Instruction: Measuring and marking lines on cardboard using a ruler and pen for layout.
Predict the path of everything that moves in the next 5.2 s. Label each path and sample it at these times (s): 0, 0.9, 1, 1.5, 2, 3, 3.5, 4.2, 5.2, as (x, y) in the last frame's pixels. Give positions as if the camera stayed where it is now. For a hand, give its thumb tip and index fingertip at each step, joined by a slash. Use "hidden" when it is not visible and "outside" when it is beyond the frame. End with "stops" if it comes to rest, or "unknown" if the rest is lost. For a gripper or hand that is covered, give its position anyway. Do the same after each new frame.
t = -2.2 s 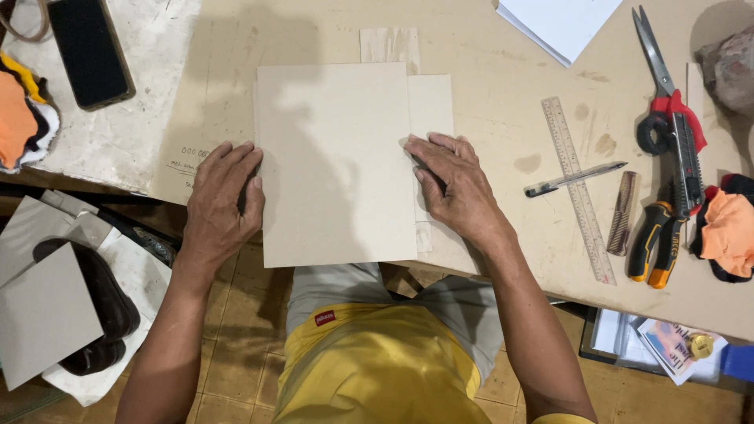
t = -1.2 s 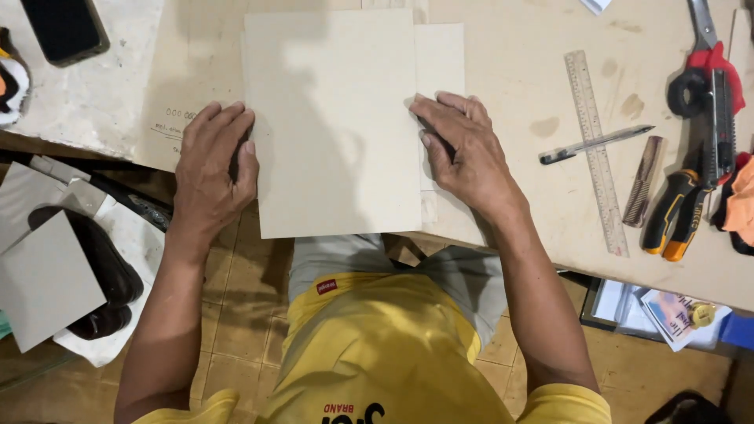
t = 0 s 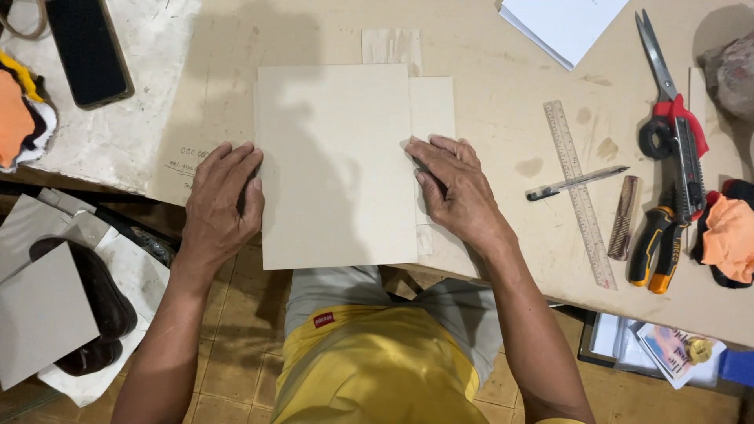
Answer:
left hand: (258, 179)/(261, 154) (259, 179)/(260, 156) (256, 177)/(261, 156) (357, 172)/(354, 138) (404, 203)/(396, 124) (354, 277)/(377, 219) (359, 272)/(371, 221) (254, 169)/(260, 158) (258, 166)/(264, 158)

